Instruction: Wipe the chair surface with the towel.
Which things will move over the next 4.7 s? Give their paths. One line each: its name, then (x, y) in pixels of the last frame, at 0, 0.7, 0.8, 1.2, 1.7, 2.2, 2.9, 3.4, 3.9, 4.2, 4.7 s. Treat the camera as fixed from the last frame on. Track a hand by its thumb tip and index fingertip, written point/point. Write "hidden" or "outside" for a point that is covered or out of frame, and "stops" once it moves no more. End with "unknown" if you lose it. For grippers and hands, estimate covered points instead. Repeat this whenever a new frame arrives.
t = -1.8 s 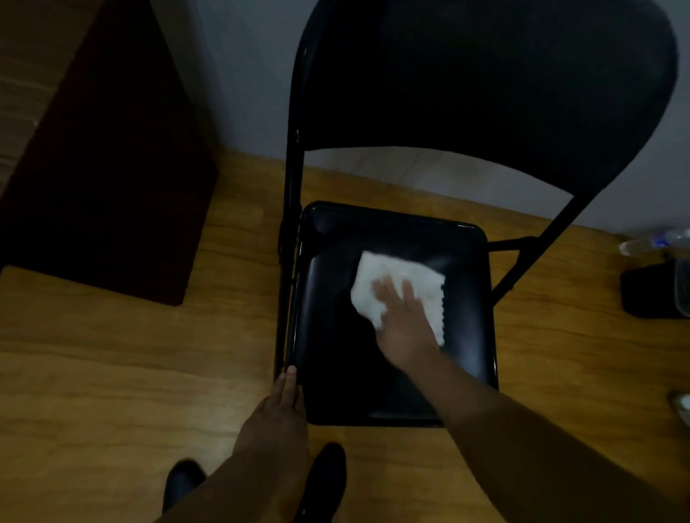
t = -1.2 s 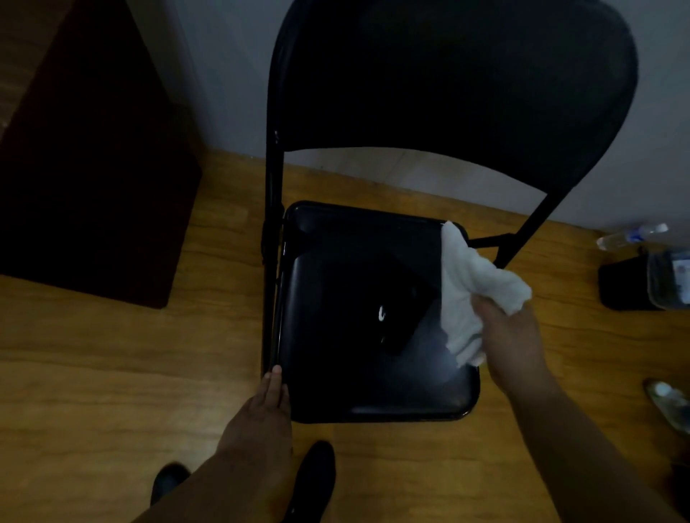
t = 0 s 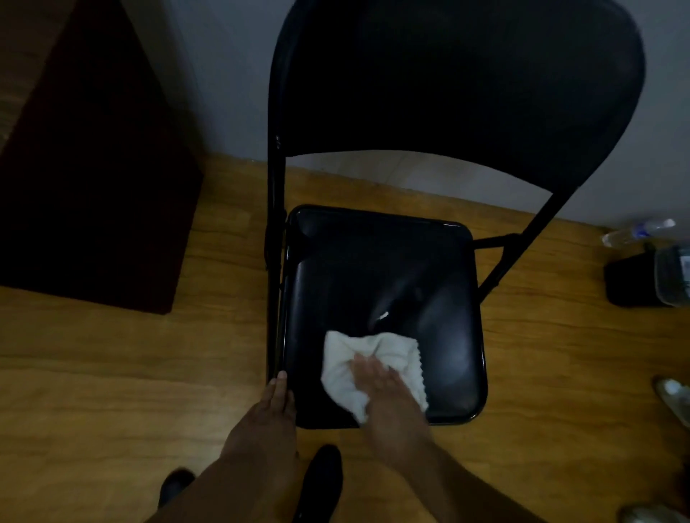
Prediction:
white towel: (373, 372) (406, 295) (384, 313) (408, 285) (352, 393) (367, 316) (359, 414) (404, 416) (404, 363) (356, 361) (324, 289)
left hand: (310, 433)/(293, 376) (308, 434)/(290, 378) (308, 434)/(291, 378) (300, 435)/(288, 378) (300, 434)/(290, 377) (291, 442)/(291, 381) (339, 382)/(331, 371) (407, 465)/(424, 419) (287, 400)/(289, 369) (275, 406)/(278, 364) (252, 370)/(268, 351)
right hand: (355, 417)/(356, 369) (388, 306)/(390, 283) (363, 337)/(360, 300) (410, 297)/(405, 299) (343, 417)/(334, 397) (353, 349)/(338, 310) (407, 392)/(425, 374) (418, 405)/(416, 389) (355, 395)/(387, 342) (315, 405)/(317, 350) (284, 325)/(291, 280)

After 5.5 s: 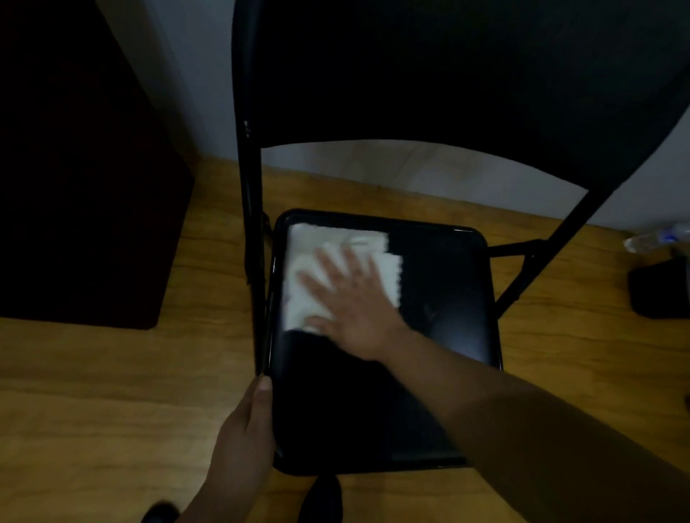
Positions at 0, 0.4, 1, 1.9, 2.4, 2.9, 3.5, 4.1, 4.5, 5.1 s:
white towel: (341, 279) (324, 245) (488, 386) (343, 359) (318, 301) (379, 356) (452, 410) hidden outside outside
left hand: (260, 375)/(273, 371) (269, 358)/(267, 344) (274, 360)/(277, 353) (256, 369)/(296, 368) (248, 361)/(285, 359) (282, 378)/(301, 389) (412, 403)/(430, 414) unknown
right hand: (309, 316)/(306, 269) (282, 278)/(285, 236) (460, 419)/(471, 374) (314, 406)/(305, 351) (271, 341)/(281, 291) (331, 397)/(347, 338) (499, 400)/(486, 284) unknown

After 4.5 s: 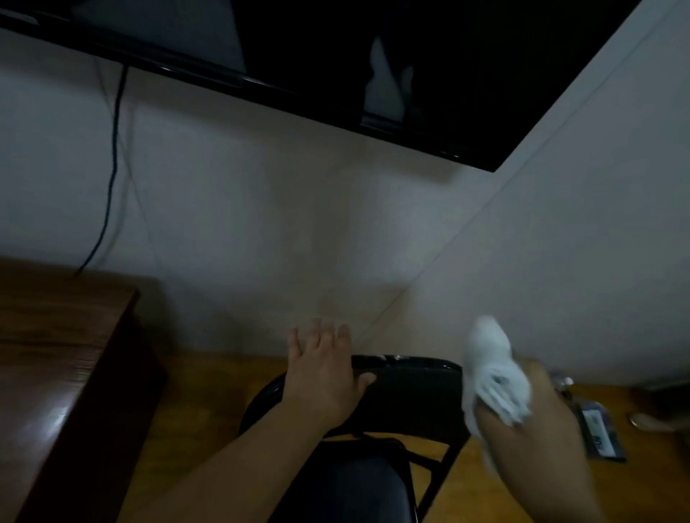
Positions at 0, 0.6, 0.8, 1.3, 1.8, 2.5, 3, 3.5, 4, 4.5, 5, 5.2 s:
white towel: (418, 460) (433, 374) (422, 369) (381, 369) (429, 372) (416, 373) (461, 376) (416, 361) (332, 417) (377, 434) (486, 391) (371, 368)
left hand: (372, 370)/(343, 327) (349, 374)/(336, 363) (348, 373)/(336, 364) (322, 383)/(313, 376) (329, 382)/(314, 375) (327, 382)/(313, 371) (280, 419)/(257, 384) (274, 442)/(246, 391) (256, 380)/(280, 383) (384, 465)/(389, 441) (318, 437)/(337, 434) (248, 438)/(258, 426)

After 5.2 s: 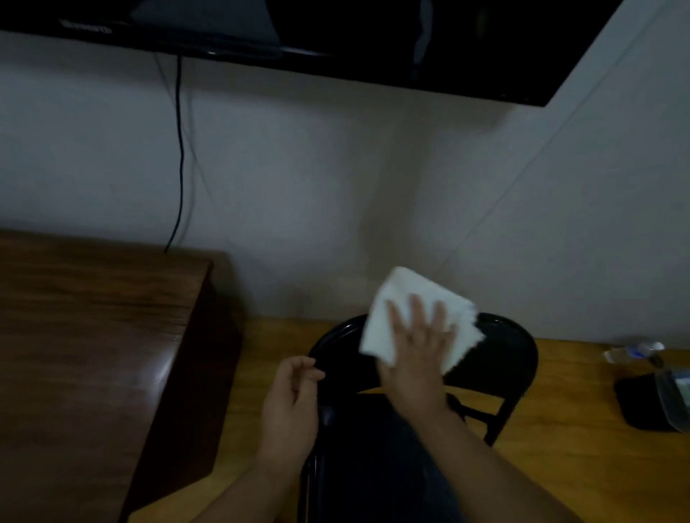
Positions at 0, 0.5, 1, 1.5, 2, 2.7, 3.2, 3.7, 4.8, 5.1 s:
white towel: (418, 321) (342, 348) (512, 388) (423, 348) (519, 369) (327, 345) (519, 340) (369, 322) (521, 370) (400, 356)
left hand: (309, 377)/(317, 367) (276, 352)/(280, 341) (365, 333)/(360, 310) (335, 323)/(360, 311) (333, 314)/(338, 298) (304, 308)/(302, 291) (347, 313)/(369, 318) (294, 302)/(317, 305) (397, 356)/(389, 320) (389, 342)/(375, 309)
right hand: (373, 354)/(391, 303) (343, 384)/(314, 351) (525, 372)/(520, 383) (373, 365)/(417, 337) (471, 362)/(514, 356) (300, 385)/(299, 345) (516, 335)/(523, 325) (322, 361)/(330, 312) (485, 398)/(516, 365) (389, 405)/(379, 367)

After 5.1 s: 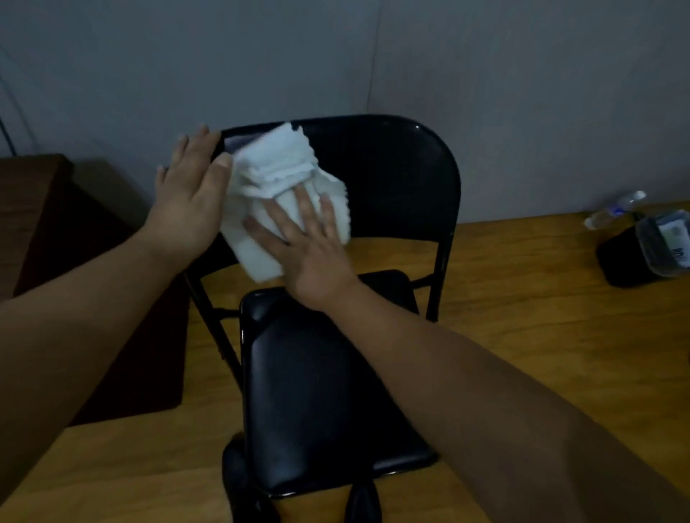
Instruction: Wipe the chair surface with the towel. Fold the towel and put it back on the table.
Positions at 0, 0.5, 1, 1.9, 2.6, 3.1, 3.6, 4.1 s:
white towel: (284, 203) (345, 317) hidden hidden hidden hidden hidden hidden
left hand: (221, 155)/(214, 130) (223, 226)/(241, 245) unknown
right hand: (284, 265)/(255, 217) (363, 292)/(367, 296) unknown

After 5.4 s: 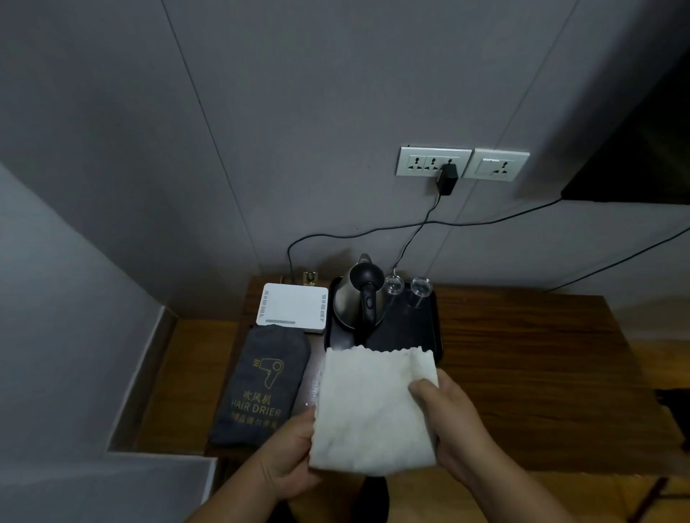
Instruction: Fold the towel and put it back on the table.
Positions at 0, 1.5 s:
white towel: (374, 410) (333, 385)
left hand: (358, 423)/(370, 403) (321, 421)/(331, 393)
right hand: (411, 389)/(402, 370) (354, 408)/(344, 383)

